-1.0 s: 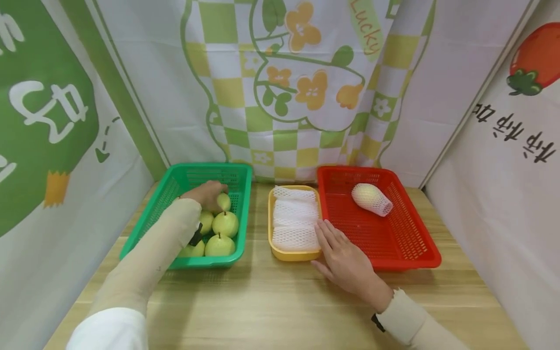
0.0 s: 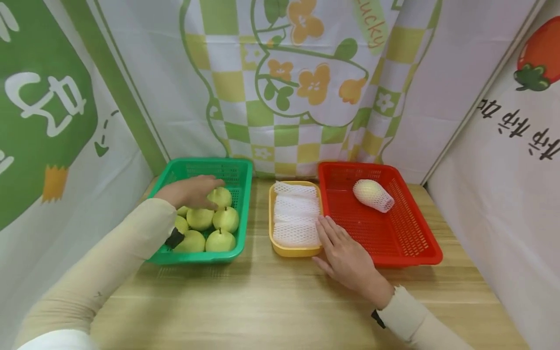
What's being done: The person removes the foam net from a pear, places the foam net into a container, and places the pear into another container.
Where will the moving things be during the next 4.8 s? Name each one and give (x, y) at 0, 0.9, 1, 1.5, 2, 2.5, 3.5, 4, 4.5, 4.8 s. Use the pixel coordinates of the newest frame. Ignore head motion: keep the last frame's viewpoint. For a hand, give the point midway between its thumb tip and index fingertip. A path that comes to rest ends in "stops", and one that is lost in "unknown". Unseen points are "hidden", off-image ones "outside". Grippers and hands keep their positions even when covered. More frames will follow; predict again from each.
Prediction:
yellow-green pear: (368, 193) (368, 193) (368, 193) (368, 193) (364, 190) (366, 190) (331, 184) (294, 253) (293, 279) (297, 282)
white foam net: (374, 195) (374, 195) (374, 195) (374, 195) (363, 189) (363, 189) (331, 184) (294, 253) (293, 280) (298, 283)
left hand: (217, 196) (244, 238) (245, 240) (245, 240) (245, 240) (243, 241) (244, 240) (244, 240) (243, 240) (256, 255)
right hand: (307, 240) (307, 241) (307, 241) (335, 191) (355, 190) (357, 194) (327, 191) (291, 249) (287, 278) (289, 280)

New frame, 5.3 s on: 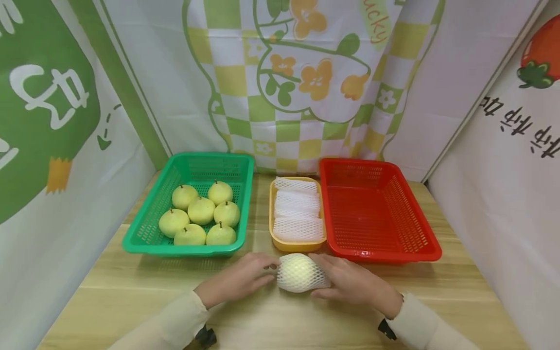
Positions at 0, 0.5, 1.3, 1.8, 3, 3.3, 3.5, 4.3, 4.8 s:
yellow-green pear: (297, 272) (295, 273) (262, 282) (257, 284) stops
white foam net: (303, 273) (301, 273) (303, 282) (298, 280) (292, 199) (291, 202) (290, 203) (290, 202) (298, 202)
left hand: (273, 271) (290, 269) (262, 278) (255, 280) (255, 280) (254, 281) (254, 280) (256, 281) (253, 285)
right hand: (301, 272) (294, 271) (307, 280) (303, 272) (292, 202) (285, 211) (287, 213) (291, 212) (307, 223)

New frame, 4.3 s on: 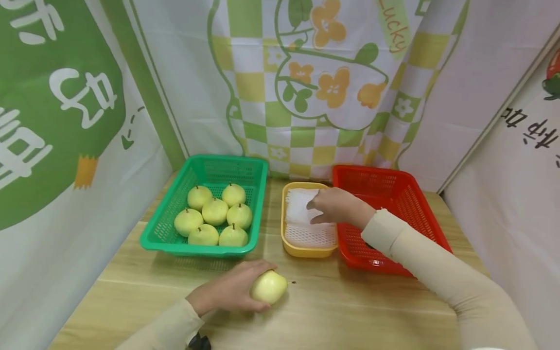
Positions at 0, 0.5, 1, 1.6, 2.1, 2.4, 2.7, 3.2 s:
yellow-green pear: (270, 287) (268, 289) (265, 291) (235, 180) (215, 167) (216, 176) (219, 180) (223, 187)
left hand: (267, 284) (264, 287) (262, 288) (236, 181) (215, 167) (215, 173) (217, 177) (220, 185)
right hand: (303, 217) (320, 228) (322, 246) stops

